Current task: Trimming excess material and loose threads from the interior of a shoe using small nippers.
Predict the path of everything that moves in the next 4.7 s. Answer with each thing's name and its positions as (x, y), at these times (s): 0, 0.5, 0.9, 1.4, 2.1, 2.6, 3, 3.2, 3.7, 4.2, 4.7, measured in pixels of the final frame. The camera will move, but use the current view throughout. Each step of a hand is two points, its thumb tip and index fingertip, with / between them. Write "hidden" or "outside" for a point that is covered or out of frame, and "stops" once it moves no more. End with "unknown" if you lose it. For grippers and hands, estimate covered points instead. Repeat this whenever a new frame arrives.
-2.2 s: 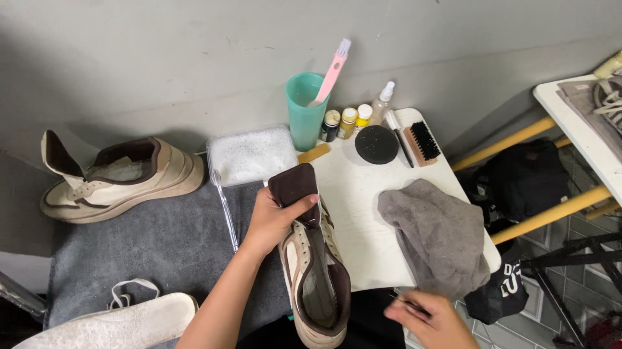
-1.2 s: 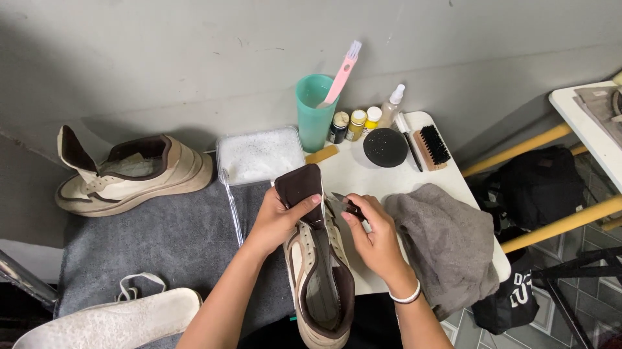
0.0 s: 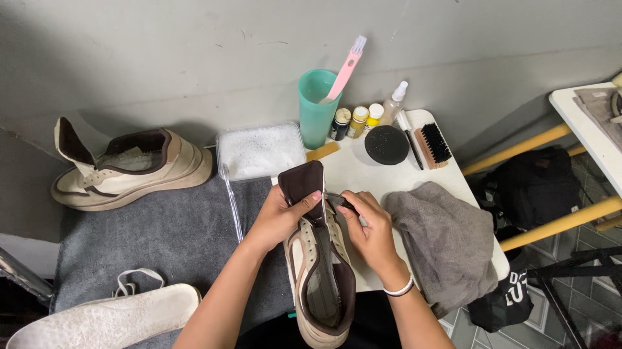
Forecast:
small black thread nippers: (342, 203) (357, 202) (361, 204) (350, 197) (343, 201) (349, 188) (346, 187) (344, 187) (358, 189) (346, 197) (353, 180)
left hand: (317, 194)/(322, 182) (321, 198)/(327, 184) (326, 198)/(328, 186) (325, 199)/(317, 202) (324, 201)/(320, 202) (327, 201)/(290, 157) (326, 195)/(326, 187) (325, 195)/(325, 190) (322, 189)/(321, 190) (318, 189)/(318, 192) (314, 189)/(316, 190)
right hand: (340, 206)/(338, 195) (350, 204)/(350, 192) (355, 207)/(352, 195) (330, 200)/(330, 193) (327, 198)/(324, 190) (336, 187)/(328, 189) (335, 183)/(327, 186) (333, 186)/(327, 185) (339, 187)/(336, 187) (329, 202)/(329, 195) (357, 188)/(345, 168)

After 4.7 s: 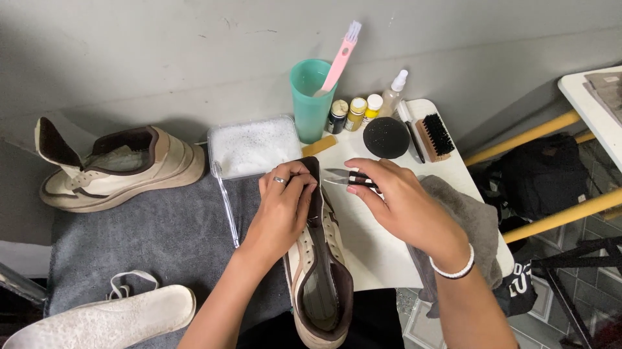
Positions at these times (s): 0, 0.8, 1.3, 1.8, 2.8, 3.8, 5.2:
small black thread nippers: (350, 178) (336, 180) (336, 180) (335, 181) (375, 194) (373, 200) (364, 190)
left hand: (309, 187)/(312, 188) (309, 186)/(310, 187) (309, 187)/(311, 188) (309, 188)/(310, 189) (143, 290)/(139, 281) (327, 193)/(314, 191) (317, 192)/(318, 191)
right hand: (354, 186)/(342, 166) (343, 182)/(348, 194) (342, 182)/(345, 190) (340, 184)/(343, 193) (374, 203)/(372, 189) (374, 206)/(368, 190) (371, 197)/(361, 186)

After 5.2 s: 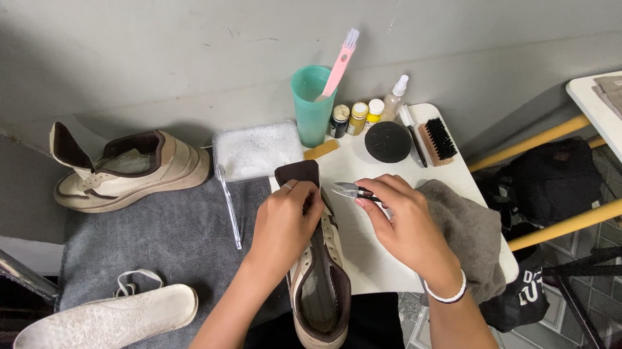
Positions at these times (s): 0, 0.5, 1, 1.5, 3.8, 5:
small black thread nippers: (358, 192) (343, 193) (339, 192) (339, 195) (354, 203) (335, 201)
left hand: (312, 194)/(314, 192) (307, 192)/(312, 190) (309, 191)/(312, 190) (309, 192)/(314, 192) (201, 302)/(186, 287) (293, 212)/(289, 199)
right hand: (364, 199)/(355, 188) (350, 199)/(339, 188) (344, 200)/(336, 189) (341, 200)/(334, 192) (346, 211)/(350, 194) (323, 202)/(329, 197)

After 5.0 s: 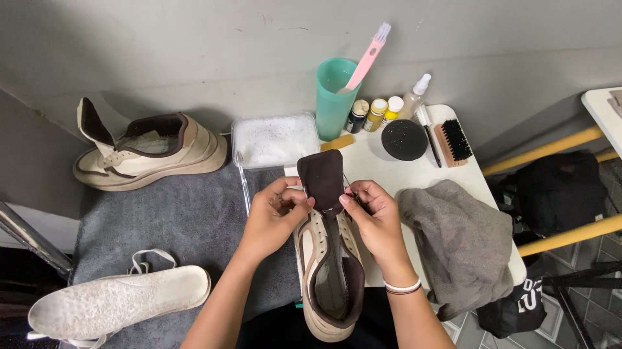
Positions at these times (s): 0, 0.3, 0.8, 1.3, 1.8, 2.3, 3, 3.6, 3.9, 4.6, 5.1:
small black thread nippers: (354, 195) (354, 196) (354, 198) (354, 196) (356, 195) (355, 216) (339, 215) (347, 201) (342, 196) stops
left hand: (311, 204)/(307, 190) (315, 196)/(302, 185) (304, 193)/(305, 183) (324, 222)/(313, 195) (313, 218)/(312, 194) (311, 211)/(303, 192) (311, 206)/(300, 186) (316, 217)/(317, 197) (320, 220)/(317, 199) (326, 238)/(319, 200) (326, 237)/(320, 200)
right hand: (341, 196)/(347, 190) (342, 196)/(347, 193) (343, 196)/(349, 194) (343, 197)/(349, 195) (342, 198)/(349, 198) (333, 215)/(329, 213) (338, 216)/(329, 211) (352, 206)/(341, 197) (346, 200)/(342, 196) (347, 200)/(340, 198) (346, 200)/(338, 201)

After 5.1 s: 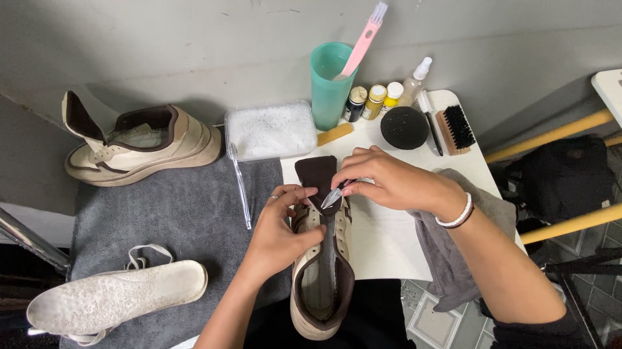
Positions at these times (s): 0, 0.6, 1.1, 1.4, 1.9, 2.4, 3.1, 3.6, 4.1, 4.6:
small black thread nippers: (338, 191) (339, 191) (339, 191) (346, 179) (350, 179) (343, 190) stops
left hand: (322, 230)/(315, 193) (325, 230)/(316, 192) (325, 230)/(315, 193) (319, 224)/(318, 192) (318, 205)/(318, 207) stops
right hand: (342, 193)/(334, 194) (342, 192)/(336, 196) (341, 191)/(334, 194) (350, 180)/(339, 176) (353, 181)/(344, 176) (346, 193)/(344, 193) (350, 192)/(347, 191) (346, 193)/(342, 194) stops

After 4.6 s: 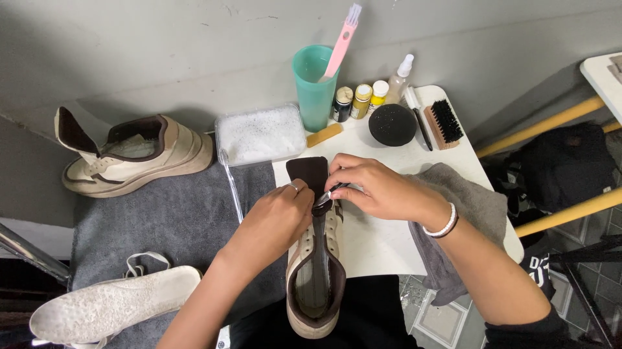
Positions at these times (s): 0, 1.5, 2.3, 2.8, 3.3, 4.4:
small black thread nippers: (331, 192) (351, 174) (343, 181) (337, 186) (342, 183) (336, 203)
left hand: (307, 205)/(306, 204) (294, 203)/(286, 177) (300, 196)/(291, 181) (300, 196)/(292, 180) (300, 195)/(292, 180) (296, 197)/(284, 180)
right hand: (332, 193)/(330, 195) (318, 201)/(343, 183) (309, 216)/(333, 189) (311, 217)/(330, 192) (313, 212)/(331, 191) (318, 214)/(329, 216)

